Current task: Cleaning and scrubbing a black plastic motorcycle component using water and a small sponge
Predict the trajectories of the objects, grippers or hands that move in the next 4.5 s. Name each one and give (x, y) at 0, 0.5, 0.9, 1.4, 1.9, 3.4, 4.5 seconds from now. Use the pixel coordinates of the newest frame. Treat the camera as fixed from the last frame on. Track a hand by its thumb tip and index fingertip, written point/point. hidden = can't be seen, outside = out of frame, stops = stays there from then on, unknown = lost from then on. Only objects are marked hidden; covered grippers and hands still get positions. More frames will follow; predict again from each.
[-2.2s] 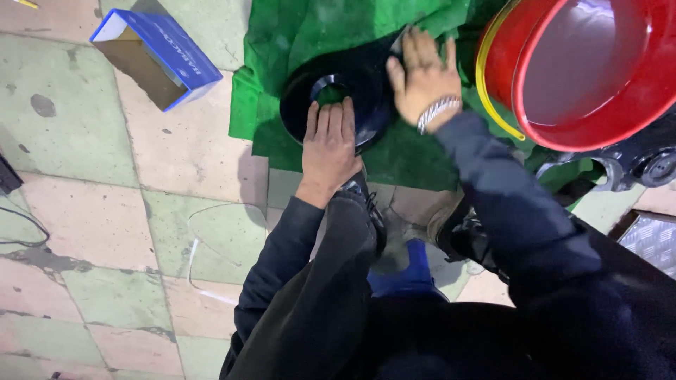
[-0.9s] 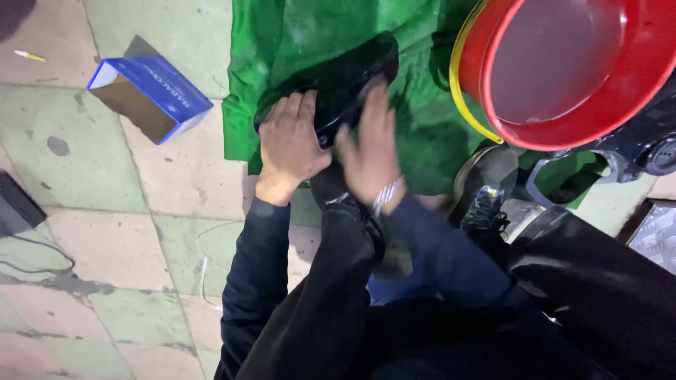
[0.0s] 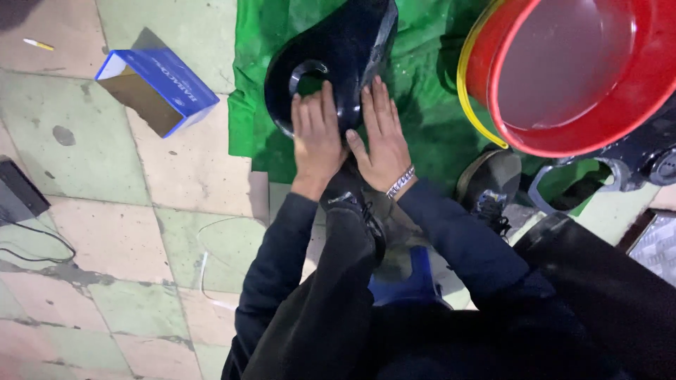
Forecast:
glossy black plastic motorcycle cover with round hole: (333, 61) (331, 63) (331, 69) (355, 107) (366, 133) (360, 102) (356, 98)
small gray scrubbing sponge: (370, 82) (383, 93) (392, 99) (417, 151) (574, 81) (390, 93) hidden
left hand: (340, 113)/(328, 81) (362, 125)/(296, 66) (354, 139)/(322, 90) (353, 167)/(345, 126) (370, 160)/(358, 128) (369, 148)/(357, 113) (373, 136)/(340, 82)
right hand: (346, 130)/(363, 89) (354, 111)/(380, 75) (389, 101)/(381, 92) (426, 148)/(415, 144) (577, 88)/(603, 71) (389, 137)/(374, 107) (361, 125)/(368, 84)

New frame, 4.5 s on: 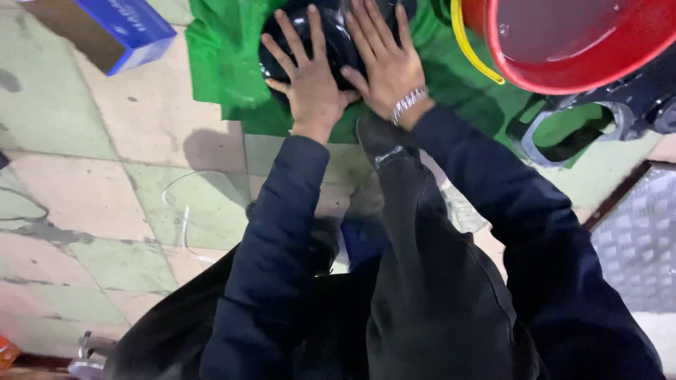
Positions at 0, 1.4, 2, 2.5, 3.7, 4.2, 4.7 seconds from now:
small gray scrubbing sponge: hidden hidden (366, 33) (342, 22) hidden hidden hidden
left hand: (354, 83)/(311, 11) (351, 91)/(307, 12) (359, 88)/(308, 14) (358, 90)/(307, 12) (344, 75)/(302, 14) (361, 93)/(288, 17) (317, 55)/(283, 13)

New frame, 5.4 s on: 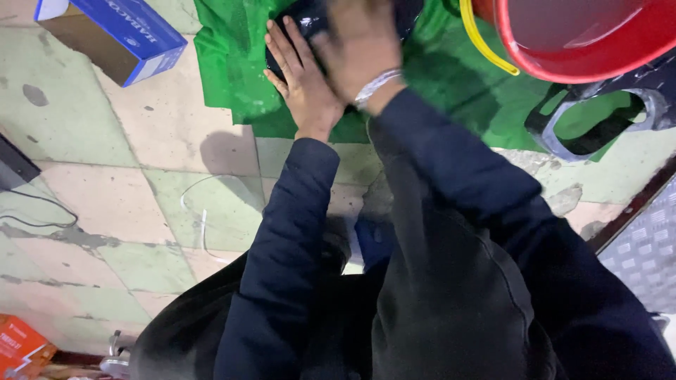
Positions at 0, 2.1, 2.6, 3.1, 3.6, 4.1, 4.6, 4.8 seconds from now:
small gray scrubbing sponge: hidden hidden (354, 20) (367, 25) (373, 34) (380, 40) (386, 46) (388, 40)
left hand: (351, 67)/(282, 21) (367, 87)/(280, 23) (360, 87)/(281, 22) (372, 90)/(281, 23) (369, 88)/(281, 23) stops
right hand: (298, 46)/outside (335, 32)/(346, 11) (358, 54)/(358, 15) (359, 78)/(356, 29) (356, 93)/(369, 43) (365, 59)/(402, 16) (356, 86)/(384, 43) (352, 88)/(383, 45)

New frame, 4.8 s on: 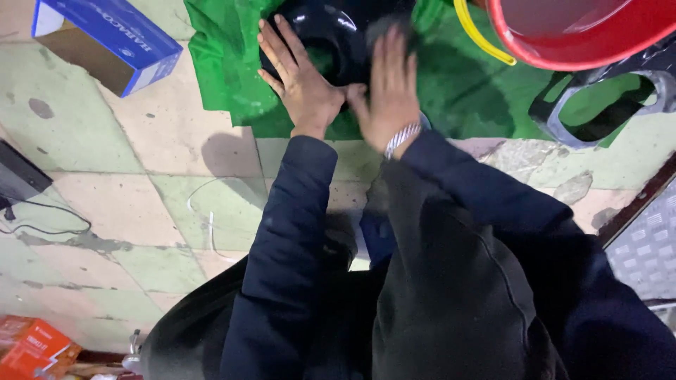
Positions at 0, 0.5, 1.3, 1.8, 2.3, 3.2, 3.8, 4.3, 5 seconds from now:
small gray scrubbing sponge: (387, 32) (391, 28) (397, 22) (387, 18) (377, 14) (376, 18) (353, 22) hidden hidden
right hand: (352, 83)/(382, 37) (372, 43)/(409, 1) (362, 75)/(393, 26) (365, 37)/outside (353, 74)/(366, 22) (364, 78)/(362, 31) (353, 68)/(352, 11) unknown

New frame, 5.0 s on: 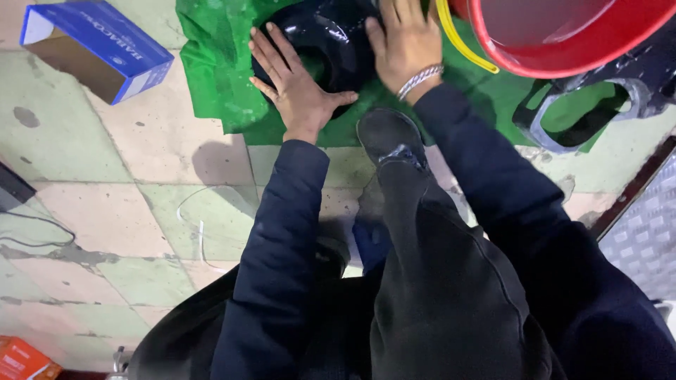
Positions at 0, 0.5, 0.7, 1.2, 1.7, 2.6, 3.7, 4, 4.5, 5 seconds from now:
small gray scrubbing sponge: hidden (352, 23) (355, 22) (363, 19) (356, 45) (365, 44) (348, 32) (343, 29) hidden hidden
left hand: (360, 90)/(266, 29) (350, 90)/(266, 29) (353, 91)/(266, 30) (358, 92)/(265, 30) (359, 93)/(265, 30) (360, 94)/(266, 30) (353, 94)/(266, 29) (344, 93)/(266, 30) (361, 91)/(264, 31) (357, 91)/(264, 30)
right hand: (363, 22)/outside (339, 77)/(343, 29) (347, 56)/(359, 11) (352, 67)/(354, 20) (351, 87)/(352, 41) (358, 92)/(359, 43) (343, 68)/(357, 18) (331, 73)/(336, 24) (326, 43)/(331, 9) (326, 42)/(334, 10)

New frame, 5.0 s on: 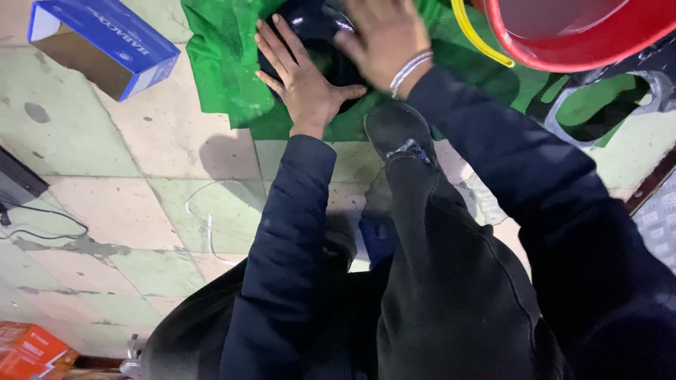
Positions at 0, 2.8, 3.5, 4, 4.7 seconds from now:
small gray scrubbing sponge: hidden hidden hidden (371, 29) (388, 18)

